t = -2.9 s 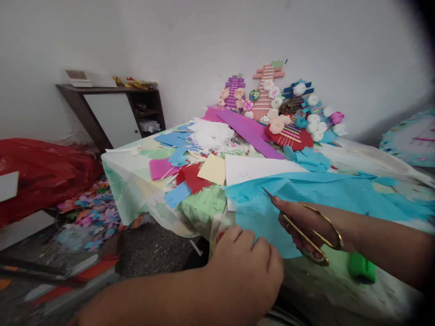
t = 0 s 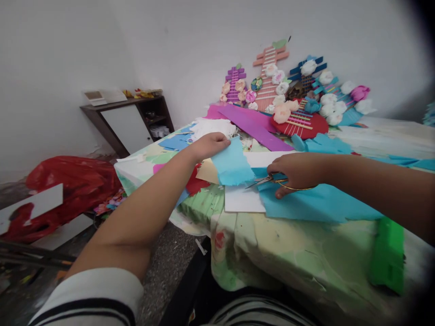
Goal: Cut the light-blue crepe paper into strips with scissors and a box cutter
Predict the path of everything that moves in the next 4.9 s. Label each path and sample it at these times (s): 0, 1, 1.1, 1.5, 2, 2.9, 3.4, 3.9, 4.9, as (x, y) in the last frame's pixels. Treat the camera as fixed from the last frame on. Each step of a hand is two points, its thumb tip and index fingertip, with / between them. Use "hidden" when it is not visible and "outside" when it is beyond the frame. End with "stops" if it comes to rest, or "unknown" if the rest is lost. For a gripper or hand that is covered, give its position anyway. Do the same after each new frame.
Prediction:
gold-handled scissors: (271, 180) (270, 177) (270, 176) (260, 177) (255, 176) (247, 178) (277, 160) (306, 113) (254, 232)
small light-blue crepe paper piece: (232, 164) (233, 166) (233, 165) (235, 166) (236, 165) (236, 165) (235, 161) (245, 95) (202, 252)
left hand: (230, 142)/(226, 148) (232, 154)/(228, 155) (231, 154)/(228, 155) (231, 154)/(228, 154) (231, 154)/(228, 154) (230, 154)/(229, 154) (232, 145)/(231, 149) (238, 54)/(238, 72) (187, 206)/(206, 206)
right hand: (277, 196)/(273, 179) (270, 191)/(274, 182) (270, 192)/(273, 181) (257, 192)/(262, 179) (252, 192)/(260, 181) (241, 193)/(251, 183) (265, 171)/(274, 170) (275, 115)/(274, 122) (225, 251)/(240, 222)

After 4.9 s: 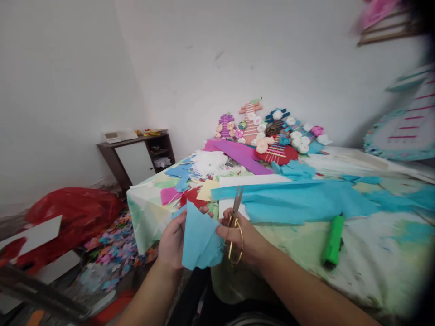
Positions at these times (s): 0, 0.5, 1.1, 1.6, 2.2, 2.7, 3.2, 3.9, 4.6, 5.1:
gold-handled scissors: (235, 222) (272, 227) (400, 257) (333, 299) (330, 294) (335, 294) (335, 297) (336, 294) (340, 306) (343, 302)
small light-blue crepe paper piece: (201, 239) (246, 246) (277, 240) (280, 240) (285, 247) (286, 250) (284, 250) (288, 259) (300, 279) (302, 281)
left hand: (191, 210)/(204, 209) (221, 213)/(221, 198) (283, 218)/(282, 215) (285, 220)/(282, 219) (297, 233)/(289, 232) (299, 237)/(291, 237) (291, 232)/(286, 235) (295, 240)/(290, 247) (310, 248)/(301, 260) (308, 252)/(306, 256)
right hand: (216, 231)/(227, 219) (263, 239)/(265, 227) (349, 244)/(352, 242) (311, 310)/(312, 306) (309, 294)/(331, 306) (315, 299)/(331, 305) (314, 298)/(329, 304) (314, 293)/(326, 300) (308, 297)/(312, 296) (315, 301)/(327, 304)

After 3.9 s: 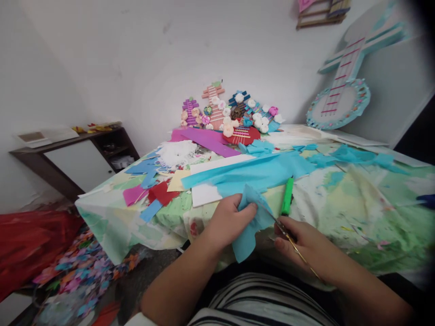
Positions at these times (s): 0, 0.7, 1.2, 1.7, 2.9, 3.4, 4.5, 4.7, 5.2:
gold-handled scissors: (287, 235) (289, 243) (291, 240) (289, 244) (301, 213) (329, 206) (350, 185) (334, 216) (293, 217)
small light-blue crepe paper piece: (251, 221) (260, 233) (261, 234) (261, 237) (264, 258) (275, 255) (253, 213) (251, 213) (251, 216)
left hand: (255, 205)/(252, 211) (265, 207)/(261, 219) (264, 210)/(264, 214) (269, 215)/(267, 221) (281, 220)/(277, 232) (288, 228)/(284, 239) (255, 192)/(252, 192) (252, 193)/(248, 191) (250, 195)/(238, 186)
right hand: (272, 240)/(281, 243) (268, 245)/(272, 243) (273, 246)/(282, 245) (269, 245)/(278, 244) (276, 221)/(287, 214) (290, 214)/(308, 209) (327, 183)/(337, 186) (310, 219)/(323, 222) (276, 227)/(293, 226)

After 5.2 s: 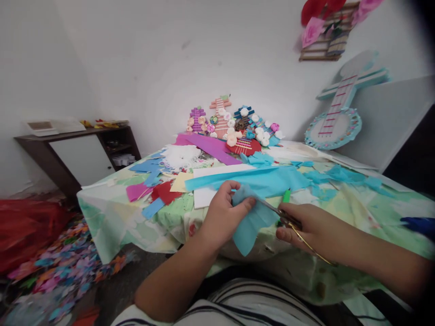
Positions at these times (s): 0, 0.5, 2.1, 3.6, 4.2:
gold-handled scissors: (289, 223) (302, 204) (330, 196) (312, 248) (305, 253)
small light-blue crepe paper piece: (252, 218) (254, 218) (261, 223) (268, 230) (251, 230)
left hand: (253, 199)/(242, 191) (254, 196)/(247, 193) (257, 195)/(256, 196) (267, 192)/(266, 195) (255, 196)/(253, 199)
right hand: (274, 231)/(288, 231) (284, 207)/(286, 211) (312, 199)/(317, 205) (299, 251)/(302, 256) (293, 259)/(302, 264)

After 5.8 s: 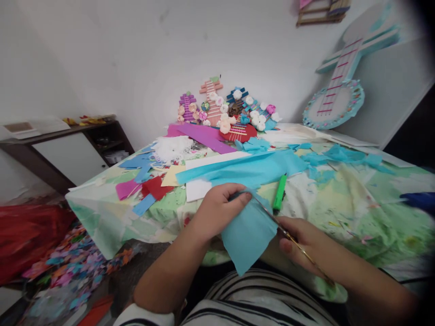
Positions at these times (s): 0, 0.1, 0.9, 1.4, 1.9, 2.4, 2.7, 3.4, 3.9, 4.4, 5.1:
gold-handled scissors: (288, 235) (288, 235) (285, 234) (286, 235) (286, 235) (286, 237) (285, 237) (279, 238) (277, 238) (278, 239) hidden
small light-blue crepe paper piece: (247, 233) (247, 232) (248, 237) (251, 241) (250, 239) (248, 237) (246, 238) (244, 240) (242, 246) (241, 256) (244, 256)
left hand: (250, 194)/(252, 199) (250, 194)/(251, 200) (254, 197)/(251, 208) (260, 204)/(261, 201) (257, 206)/(252, 192) (254, 204)/(256, 210) (254, 204)/(261, 202) (255, 204)/(259, 196) (255, 209)/(260, 194) (259, 214)/(264, 194) (261, 217)/(264, 194)
right hand: (273, 243)/(272, 241) (272, 244)/(271, 242) (272, 245)/(279, 245) (272, 245)/(271, 240) (274, 249)/(278, 246) (274, 247)/(276, 246) (270, 244)/(275, 245) (261, 243)/(270, 244) (263, 246)/(267, 244) (266, 250)/(272, 249) unknown

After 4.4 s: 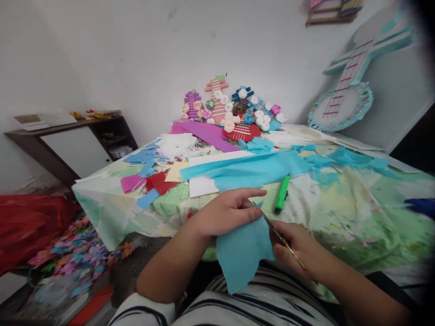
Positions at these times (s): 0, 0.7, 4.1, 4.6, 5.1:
left hand: (263, 212)/(268, 192) (264, 214)/(267, 193) (226, 180)/(223, 175) (208, 167)/(201, 169) (197, 156)/(198, 160)

